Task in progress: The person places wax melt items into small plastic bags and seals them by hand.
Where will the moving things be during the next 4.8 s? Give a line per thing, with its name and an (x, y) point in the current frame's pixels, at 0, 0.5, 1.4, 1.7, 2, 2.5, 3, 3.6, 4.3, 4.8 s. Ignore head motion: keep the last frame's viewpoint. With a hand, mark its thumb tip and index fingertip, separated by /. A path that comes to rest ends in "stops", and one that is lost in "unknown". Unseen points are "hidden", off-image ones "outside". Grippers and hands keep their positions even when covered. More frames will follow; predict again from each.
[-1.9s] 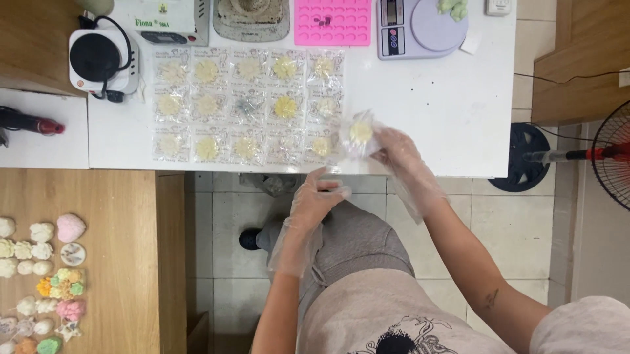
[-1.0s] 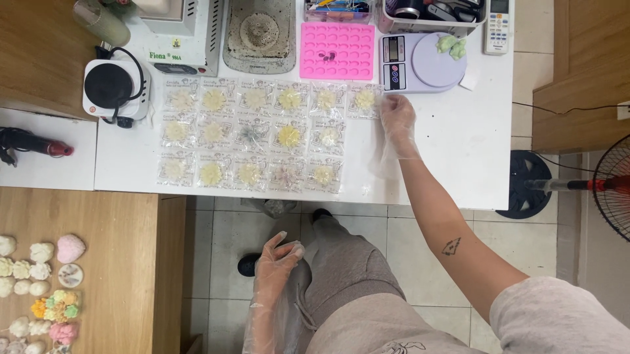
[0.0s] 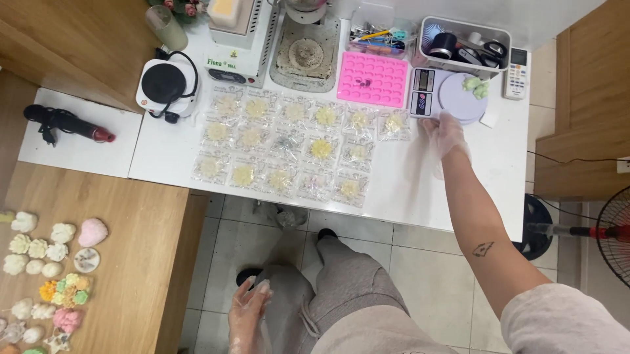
left hand: (265, 288)/(250, 283) (276, 279)/(264, 274) (259, 283)/(246, 277) (233, 302)/(223, 292) outside outside outside outside outside outside
right hand: (441, 112)/(436, 111) (406, 123)/(407, 123) (407, 126)/(409, 115) (345, 111)/(346, 106) outside unknown

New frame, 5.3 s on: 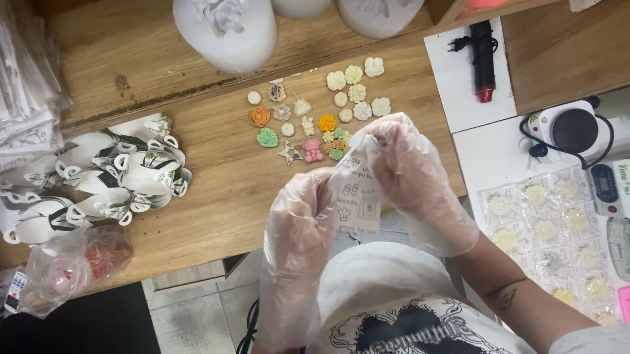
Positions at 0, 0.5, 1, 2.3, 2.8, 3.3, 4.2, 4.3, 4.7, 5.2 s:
small printed plastic bag: (355, 192) (343, 207) (339, 208) (338, 205) (331, 213) (325, 215) (321, 225) (320, 223) (327, 171) (330, 185)
left hand: (337, 191)/(336, 173) (324, 198)/(329, 184) (319, 195)/(321, 184) (326, 186)/(331, 176) (320, 189)/(328, 182) (312, 186)/(319, 185) (318, 195)/(327, 188) (318, 193)/(326, 184) (354, 205)/(310, 177) (342, 201)/(329, 191)
right hand: (369, 143)/(367, 138) (371, 160)/(371, 153) (383, 199)/(355, 156) (351, 183)/(346, 157) (356, 188)/(352, 153) (370, 186)/(370, 157) (347, 209)/(338, 190) (345, 205)/(335, 189) (351, 171)/(355, 167) (348, 195)/(348, 175)

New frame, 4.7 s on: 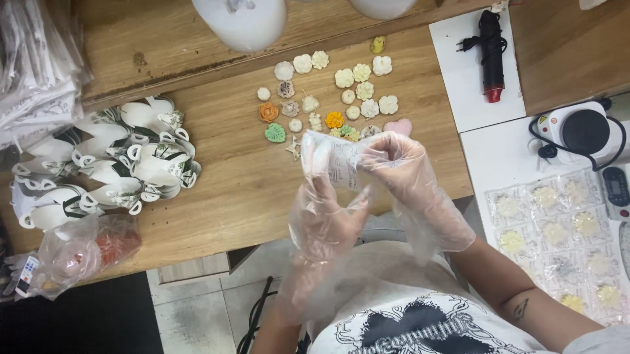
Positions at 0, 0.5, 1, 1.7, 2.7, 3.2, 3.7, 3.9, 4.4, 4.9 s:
small printed plastic bag: (337, 162) (338, 178) (339, 180) (340, 190) (324, 188) (314, 185) (317, 179) (317, 179) (307, 176) (316, 170)
white flower wax melt: (369, 108) (369, 108) (369, 108) (369, 108) (373, 106) (382, 102) (352, 213) (345, 203) (339, 190) (340, 183)
left hand: (364, 193)/(321, 162) (351, 191)/(338, 181) (345, 202)/(336, 206) (320, 176)/(331, 159) (300, 177)/(318, 161) (289, 177)/(307, 161) (285, 171)/(299, 156) (286, 171)/(297, 154) (279, 170)/(290, 148) (297, 173)/(292, 143)
right hand: (361, 161)/(365, 157) (357, 186)/(358, 165) (356, 177)/(360, 164) (358, 194)/(355, 179) (370, 115)/(391, 104) (376, 120)/(393, 101) (361, 226)/(348, 202) (354, 220)/(340, 201) (343, 211)/(344, 184) (352, 204)/(352, 180)

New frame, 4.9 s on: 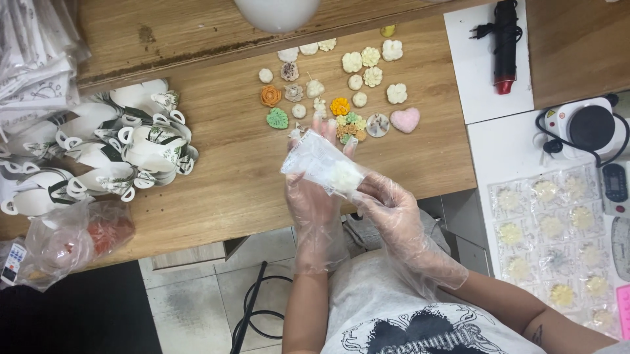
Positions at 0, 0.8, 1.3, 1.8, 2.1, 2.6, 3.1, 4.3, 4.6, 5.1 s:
small printed plastic bag: (320, 163) (360, 173) (371, 174) (390, 216) (384, 201) (369, 202) (370, 207) (373, 208) (375, 205) (366, 204)
white flower wax melt: (344, 177) (364, 169) (375, 169) hidden hidden hidden hidden hidden hidden hidden
left hand: (301, 168)/(295, 135) (335, 165)/(355, 125) (349, 167)/(368, 128) (364, 188)/(394, 162) (349, 216)/(372, 201) (362, 210)/(359, 192) (354, 200)/(361, 197) (357, 206)/(360, 197) (355, 198)/(362, 192) (346, 198)/(351, 189)
right hand: (356, 199)/(356, 173) (385, 188)/(392, 182) (398, 195)/(408, 189) (409, 218)/(385, 198) (396, 212)/(383, 188) (389, 196)/(381, 189) (386, 179)/(382, 168) (352, 183)/(350, 170) (350, 176)/(352, 174) (379, 180)/(373, 173)

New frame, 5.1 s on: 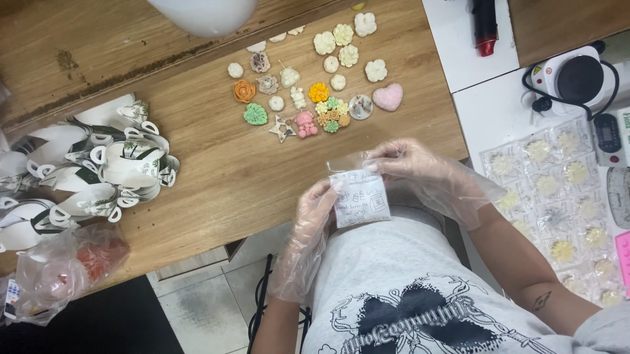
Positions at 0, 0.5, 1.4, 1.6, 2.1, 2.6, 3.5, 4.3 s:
small printed plastic bag: (358, 195) (356, 197) (358, 200) (358, 201) (358, 202) (359, 199) (365, 210) (343, 198)
left hand: (338, 190)/(342, 179) (336, 183)/(339, 166) (334, 187)/(337, 178) (330, 188)/(336, 185) (344, 198)/(338, 180) (343, 196)/(337, 175) (340, 196)/(329, 179) (342, 211)/(354, 191)
right hand: (369, 171)/(363, 162) (362, 167)/(355, 164) (372, 174)/(363, 172) (377, 172)/(372, 176) (359, 193)/(345, 168) (375, 187)/(363, 171) (378, 191)/(363, 182) (372, 208)/(387, 195)

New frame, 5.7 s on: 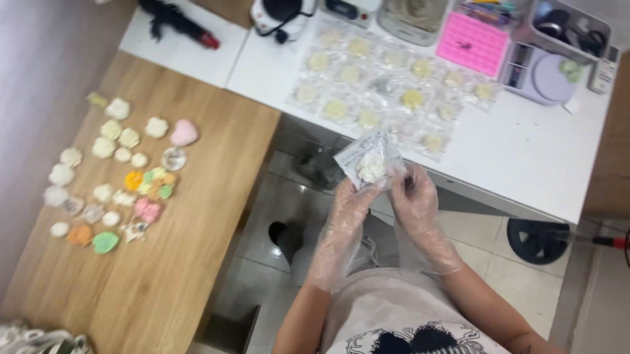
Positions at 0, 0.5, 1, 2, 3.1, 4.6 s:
small printed plastic bag: (370, 162) (466, 179) (492, 123) (492, 110) hidden hidden
white flower wax melt: (371, 167) (464, 179) (493, 121) (493, 107) hidden hidden
left hand: (383, 184)/(382, 164) (477, 193)/(478, 188) (456, 179)/(447, 177) (410, 195)/(401, 195) (264, 234)/(258, 224) (24, 322)/(22, 301)
right hand: (396, 170)/(402, 182) (483, 174)/(472, 179) (513, 119)/(504, 123) (515, 110)/(514, 114) (87, 249)/(50, 242) outside

